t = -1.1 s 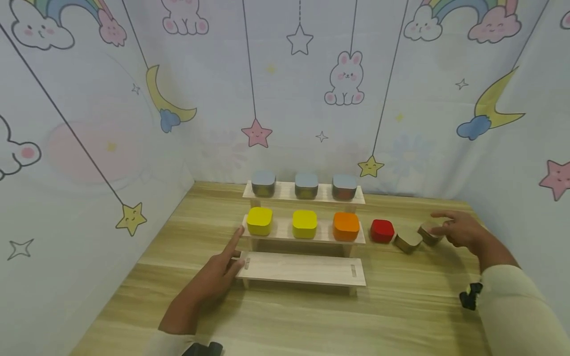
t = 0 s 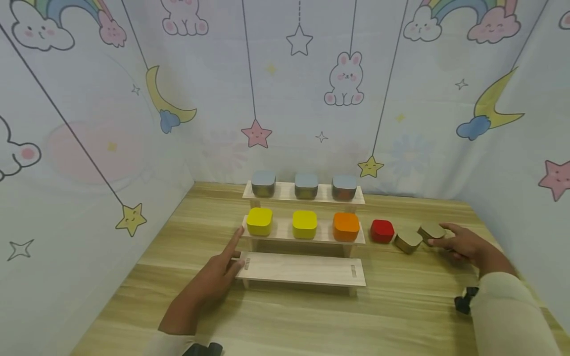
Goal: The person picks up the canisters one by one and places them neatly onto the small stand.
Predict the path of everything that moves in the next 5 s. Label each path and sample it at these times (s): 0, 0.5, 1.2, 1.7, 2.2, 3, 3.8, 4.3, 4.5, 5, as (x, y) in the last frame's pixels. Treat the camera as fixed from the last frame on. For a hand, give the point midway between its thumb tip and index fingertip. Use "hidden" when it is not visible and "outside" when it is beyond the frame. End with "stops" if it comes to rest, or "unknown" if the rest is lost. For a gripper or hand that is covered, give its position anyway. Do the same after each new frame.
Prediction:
gold square canister: (431, 233) (431, 233) (433, 224) (425, 211) (410, 215) (378, 226) (310, 244) (278, 255) (271, 258) (262, 261)
right hand: (427, 230) (427, 229) (429, 219) (422, 207) (404, 214) (374, 224) (308, 246) (276, 259) (269, 265) (256, 266)

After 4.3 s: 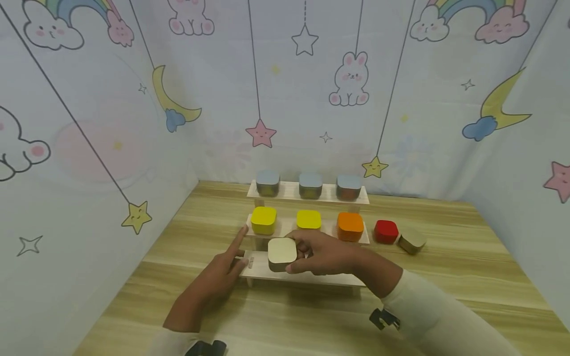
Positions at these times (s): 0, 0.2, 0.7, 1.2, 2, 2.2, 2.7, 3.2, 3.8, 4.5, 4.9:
gold square canister: (282, 254) (275, 257) (266, 260) stops
right hand: (280, 258) (273, 264) (260, 265) (257, 262) (257, 262) (258, 263) (272, 262) (288, 268) (318, 273) (382, 270) (403, 235)

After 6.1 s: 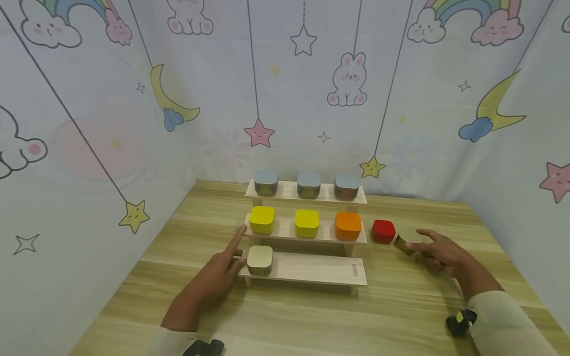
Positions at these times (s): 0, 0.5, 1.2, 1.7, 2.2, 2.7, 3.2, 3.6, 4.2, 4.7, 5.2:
gold square canister: (409, 240) (409, 240) (416, 237) (412, 232) (404, 228) (398, 222) (381, 218) (364, 218) (331, 236) (313, 253) (307, 258)
right hand: (406, 233) (406, 235) (413, 231) (411, 226) (406, 222) (391, 219) (382, 214) (358, 218) (324, 241) (308, 255) (304, 262)

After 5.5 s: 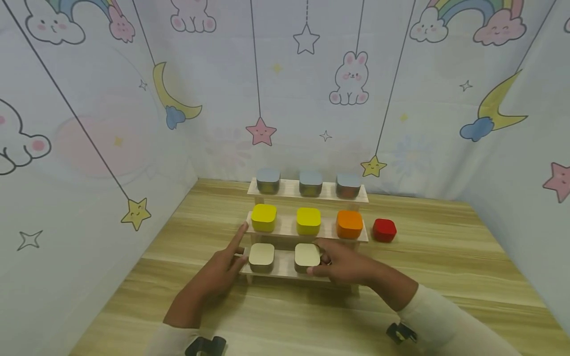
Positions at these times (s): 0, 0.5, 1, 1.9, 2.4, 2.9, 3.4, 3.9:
right hand: (303, 263) (300, 263) (300, 263) (300, 261) (311, 262) (335, 264) (364, 268) (385, 249)

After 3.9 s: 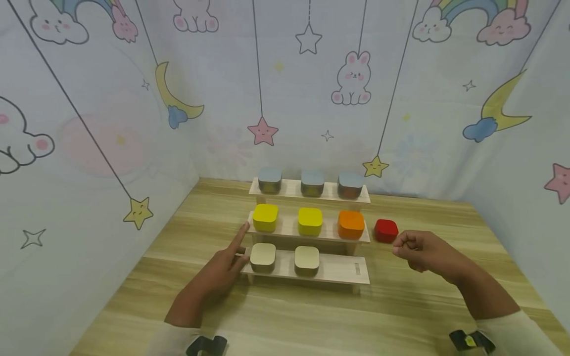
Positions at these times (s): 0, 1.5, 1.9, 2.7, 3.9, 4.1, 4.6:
red square canister: (386, 230) (386, 230) (385, 230) (386, 231) (394, 233) (394, 237) (394, 249)
right hand: (387, 250) (384, 228) (383, 229) (382, 229) (388, 234) (389, 239) (388, 251)

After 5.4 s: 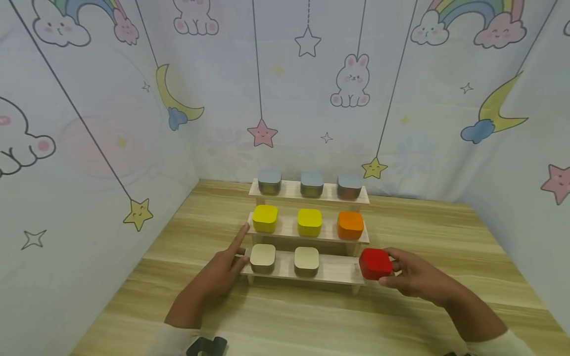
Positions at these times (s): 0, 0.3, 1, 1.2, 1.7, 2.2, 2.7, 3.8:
red square canister: (375, 264) (371, 263) (354, 264) stops
right hand: (369, 266) (363, 265) (347, 265) stops

